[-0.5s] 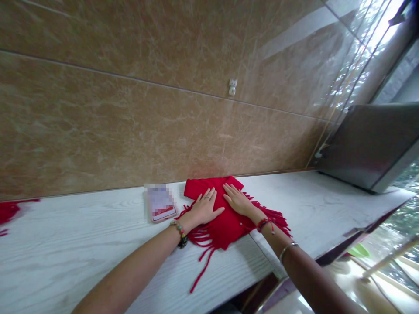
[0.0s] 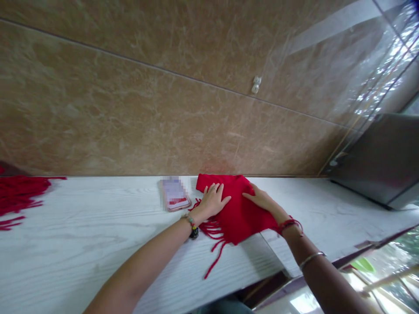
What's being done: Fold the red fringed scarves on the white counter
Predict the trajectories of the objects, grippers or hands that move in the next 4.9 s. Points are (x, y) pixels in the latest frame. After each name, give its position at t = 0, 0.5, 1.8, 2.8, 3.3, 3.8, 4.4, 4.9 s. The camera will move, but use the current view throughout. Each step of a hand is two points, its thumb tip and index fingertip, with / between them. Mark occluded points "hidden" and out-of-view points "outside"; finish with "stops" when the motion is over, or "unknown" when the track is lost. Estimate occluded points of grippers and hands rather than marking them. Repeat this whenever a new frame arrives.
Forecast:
red fringed scarf: (234, 212) (233, 213) (98, 242) (109, 226) (108, 243) (105, 232) (115, 237) (107, 232)
left hand: (229, 197)/(223, 185) (227, 198)/(223, 194) (195, 204)/(195, 188) (242, 195)/(236, 185) (161, 203)/(162, 186) (155, 257)/(149, 226) (105, 234)/(127, 201) (136, 268)/(145, 220)
right hand: (242, 193)/(243, 183) (244, 197)/(242, 188) (223, 207)/(224, 194) (246, 195)/(246, 186) (235, 188)/(232, 184) unknown

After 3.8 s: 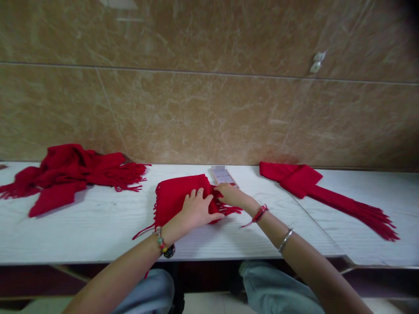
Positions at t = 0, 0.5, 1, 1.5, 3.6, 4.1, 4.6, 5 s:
red fringed scarf: (182, 199) (187, 203) (182, 200) (183, 197) (189, 210) stops
left hand: (223, 217)/(212, 198) (190, 197)/(199, 178) (209, 223)/(211, 192) (193, 202)/(205, 181) unknown

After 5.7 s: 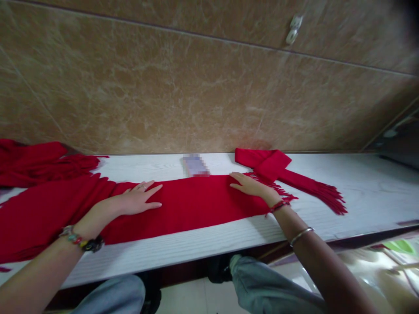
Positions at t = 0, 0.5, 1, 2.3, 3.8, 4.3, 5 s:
red fringed scarf: (147, 212) (150, 211) (153, 213) (150, 211) (124, 221) (137, 216) (138, 215)
left hand: (161, 205)/(161, 186) (161, 189)/(166, 182) (159, 187)/(163, 187) (159, 181)/(159, 176) (81, 214)/(76, 185) (39, 210)/(62, 191) (178, 207)/(178, 191)
right hand: (231, 185)/(228, 175) (237, 178)/(235, 178) (254, 190)/(248, 191) (240, 174)/(236, 167) (187, 222)/(177, 208) (186, 223)/(176, 208) (222, 205)/(217, 190)

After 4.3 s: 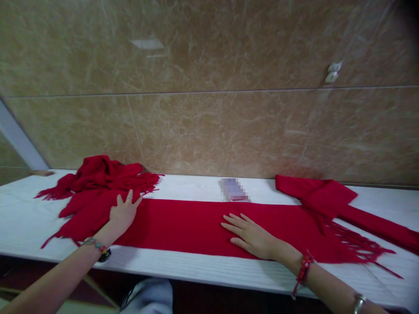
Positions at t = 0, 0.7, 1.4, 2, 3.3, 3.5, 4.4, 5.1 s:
red fringed scarf: (183, 227) (188, 225) (189, 228) (189, 233) (194, 233) (192, 233) (195, 230) (208, 230)
left hand: (130, 207)/(141, 196) (221, 225)/(220, 210) (224, 227)/(222, 210) (203, 230)/(205, 213) (194, 230)/(197, 212) stops
right hand: (230, 242)/(220, 225) (266, 233)/(258, 215) (305, 232)/(294, 217) (264, 226)/(259, 211) (309, 213)/(300, 212) (303, 215)/(294, 214) (325, 230)/(315, 218) (326, 234)/(313, 231)

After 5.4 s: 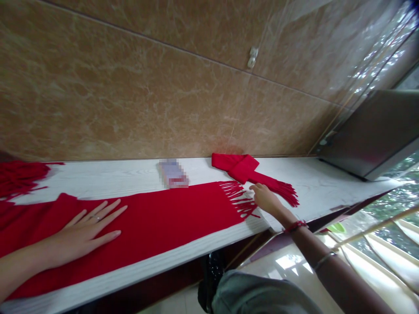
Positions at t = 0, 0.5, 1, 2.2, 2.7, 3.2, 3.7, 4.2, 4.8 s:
red fringed scarf: (121, 233) (121, 233) (121, 233) (121, 233) (121, 233) (121, 233) (121, 233) (101, 236) (100, 229)
left hand: (114, 232)/(122, 209) (115, 231)/(122, 208) (115, 232)/(121, 210) (126, 224)/(134, 201) (139, 215)/(142, 194) (153, 228)/(163, 206) (140, 210)/(145, 194) (130, 204)/(131, 197) (112, 199)/(110, 197)
right hand: (256, 194)/(247, 191) (254, 199)/(248, 196) (260, 203)/(252, 202) (229, 193)/(224, 195) (229, 206)/(223, 194) (253, 210)/(249, 214) (211, 196)/(204, 194) (215, 186)/(212, 183) (231, 179)/(229, 178)

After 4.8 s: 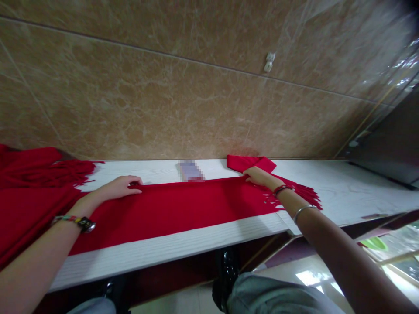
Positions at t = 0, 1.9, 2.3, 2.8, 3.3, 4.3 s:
red fringed scarf: (134, 215) (91, 240) (112, 235) (123, 236) (121, 234) (145, 226)
left hand: (143, 191)/(141, 190) outside (88, 212)/(105, 208) (60, 257)/(75, 256) (48, 255)/(66, 257) unknown
right hand: (247, 179)/(244, 178) (206, 222)/(195, 211) (209, 215)/(197, 214) (222, 222)/(208, 220) (231, 229)/(215, 230) (228, 214)/(225, 197)

